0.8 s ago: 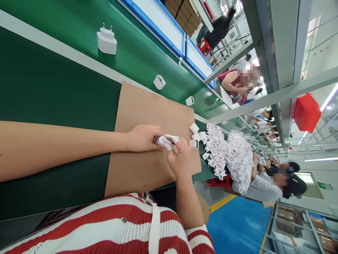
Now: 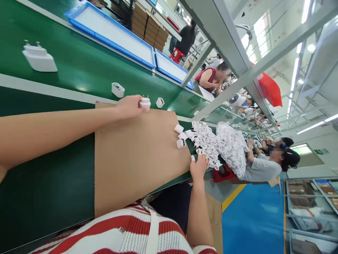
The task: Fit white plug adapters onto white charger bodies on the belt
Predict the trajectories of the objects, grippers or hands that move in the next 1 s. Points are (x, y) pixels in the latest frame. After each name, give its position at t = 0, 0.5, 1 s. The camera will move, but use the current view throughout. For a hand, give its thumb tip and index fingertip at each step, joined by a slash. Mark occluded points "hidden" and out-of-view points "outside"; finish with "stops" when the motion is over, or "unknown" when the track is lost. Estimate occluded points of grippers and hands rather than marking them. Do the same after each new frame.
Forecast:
white charger body: (118, 90) (133, 108) (146, 122)
left hand: (151, 109)/(144, 107) (134, 89)/(113, 70) (144, 125)/(145, 114)
right hand: (193, 157)/(194, 154) (199, 155)/(202, 152) (198, 151)/(200, 149)

